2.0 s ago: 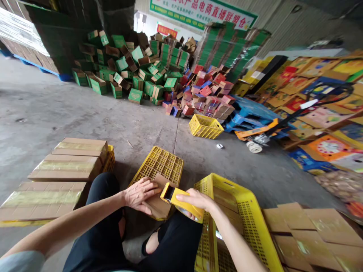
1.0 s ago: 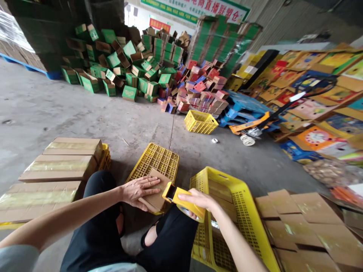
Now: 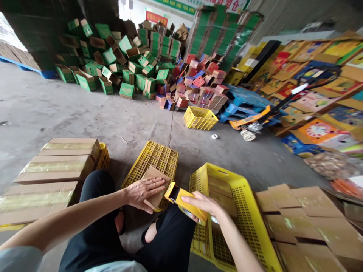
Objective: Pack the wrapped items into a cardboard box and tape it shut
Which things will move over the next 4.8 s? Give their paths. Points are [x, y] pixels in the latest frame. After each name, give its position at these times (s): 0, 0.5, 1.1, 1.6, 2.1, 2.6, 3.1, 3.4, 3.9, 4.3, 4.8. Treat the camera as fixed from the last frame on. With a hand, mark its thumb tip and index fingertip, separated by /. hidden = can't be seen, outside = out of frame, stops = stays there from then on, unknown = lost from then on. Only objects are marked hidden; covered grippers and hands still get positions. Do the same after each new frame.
small brown cardboard box: [153, 187] [151, 187] [152, 187] [154, 188] [151, 192] [148, 195] [146, 198] [146, 196] [148, 196] stops
yellow tape dispenser: [185, 202] [180, 203] [184, 207] [181, 210] [174, 208] [157, 192] [150, 188] [149, 187] [153, 190] [156, 192] [155, 192]
left hand: [152, 214]/[166, 187] [152, 215]/[165, 184] [155, 216]/[167, 186] [158, 210]/[166, 180] unknown
right hand: [183, 197]/[188, 204] [175, 196]/[180, 205] [181, 202]/[185, 212] [176, 202]/[181, 215] [171, 201]/[174, 210] [153, 189]/[156, 196] [143, 184]/[147, 191] [143, 184]/[147, 191] unknown

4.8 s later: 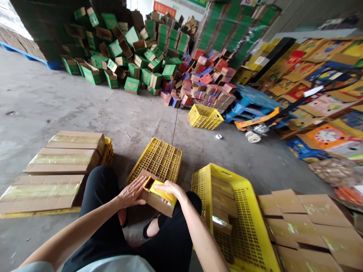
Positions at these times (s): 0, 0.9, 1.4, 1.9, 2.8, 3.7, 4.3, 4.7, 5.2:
small brown cardboard box: [155, 194] [154, 193] [154, 193] [154, 193] [146, 182] [147, 183] stops
yellow tape dispenser: [160, 190] [165, 194] [164, 193] [168, 196] [159, 185] [164, 192] [165, 191] [169, 195] [169, 196]
left hand: [146, 204]/[150, 180] [148, 206]/[151, 181] [150, 207]/[153, 181] [150, 207]/[153, 182] [144, 196]/[149, 174] [148, 198]/[153, 178] [149, 200]/[154, 178] [149, 200]/[154, 180] [152, 204]/[158, 182]
right hand: [156, 185]/[160, 195] [160, 188]/[165, 197] [160, 188]/[165, 198] [164, 191]/[168, 200] [154, 180]/[158, 189] [159, 185]/[163, 194] [160, 186]/[164, 196] [164, 189]/[168, 199] [164, 190]/[168, 200]

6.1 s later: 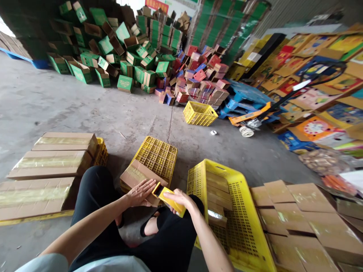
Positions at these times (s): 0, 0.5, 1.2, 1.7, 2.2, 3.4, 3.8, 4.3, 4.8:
yellow tape dispenser: [169, 199] [163, 196] [169, 201] [169, 202] [173, 206] [178, 213] [173, 207] [171, 205] [167, 203]
left hand: [151, 207]/[157, 184] [145, 201]/[153, 179] [145, 203]/[154, 182] [149, 208]/[158, 186] [149, 211]/[160, 189] [150, 214]/[160, 191] stops
right hand: [165, 193]/[169, 203] [158, 189]/[160, 200] [166, 195]/[168, 205] [166, 195]/[168, 206] [170, 200]/[172, 211] [174, 207]/[178, 220] [167, 202]/[170, 213] [162, 198]/[166, 208] [161, 196]/[164, 197]

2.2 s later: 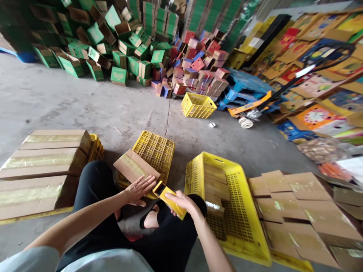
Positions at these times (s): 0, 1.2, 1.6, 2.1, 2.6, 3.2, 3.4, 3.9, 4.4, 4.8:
small brown cardboard box: [136, 171] [136, 171] [136, 171] [136, 170] [135, 172] [137, 171] [138, 171] [136, 173] [137, 179] [143, 183]
yellow tape dispenser: [170, 199] [174, 206] [169, 200] [166, 198] [163, 195] [168, 161] [165, 160] stops
left hand: [146, 205]/[156, 183] [147, 207]/[157, 185] [148, 208]/[157, 186] [149, 210]/[157, 186] [150, 208]/[157, 185] [150, 207]/[160, 184] [150, 206]/[160, 184] [148, 191]/[150, 176] [125, 170]/[124, 163] [129, 186]/[129, 173]
right hand: [166, 193]/[169, 204] [170, 200]/[174, 212] [163, 195]/[167, 206] [158, 192]/[163, 201] [158, 190]/[161, 190] [164, 163]/[167, 162] [162, 164]/[165, 159] [153, 186]/[158, 179] [155, 187]/[154, 183] [161, 183]/[165, 181]

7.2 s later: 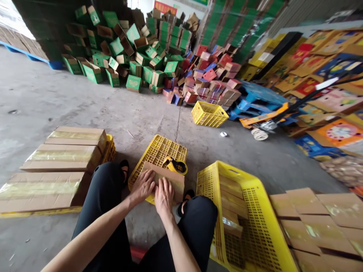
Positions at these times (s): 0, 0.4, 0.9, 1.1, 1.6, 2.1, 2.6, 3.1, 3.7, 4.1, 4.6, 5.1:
left hand: [154, 183]/[156, 174] [150, 180]/[153, 172] [151, 180]/[152, 169] [152, 182]/[151, 170] [156, 189]/[159, 180] [153, 184]/[154, 174] [159, 196]/[163, 186] [148, 183]/[149, 175] [148, 179]/[150, 173] [152, 184]/[153, 175] [165, 191]/[168, 183] unknown
right hand: [158, 187]/[158, 179] [149, 184]/[147, 172] [173, 190]/[176, 182] [173, 191]/[178, 183] [162, 192]/[163, 183] [174, 190]/[178, 184] [163, 195]/[165, 185] [176, 193]/[178, 187] [152, 187]/[151, 176] [169, 186]/[169, 178] [171, 191]/[174, 181] [170, 191]/[174, 181]

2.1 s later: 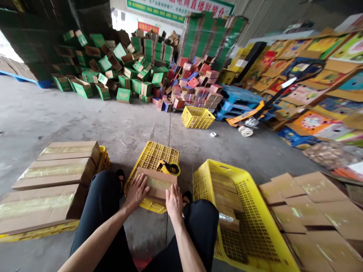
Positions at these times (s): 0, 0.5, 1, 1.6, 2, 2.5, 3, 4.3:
left hand: [148, 187]/[148, 178] [154, 198]/[157, 188] [143, 187]/[143, 179] [143, 183]/[144, 178] [147, 187]/[147, 179] [160, 192]/[161, 185] unknown
right hand: [168, 191]/[171, 185] [158, 197]/[159, 187] [170, 193]/[172, 188] [147, 190]/[146, 180] [163, 187]/[163, 180] [165, 192]/[167, 183] stops

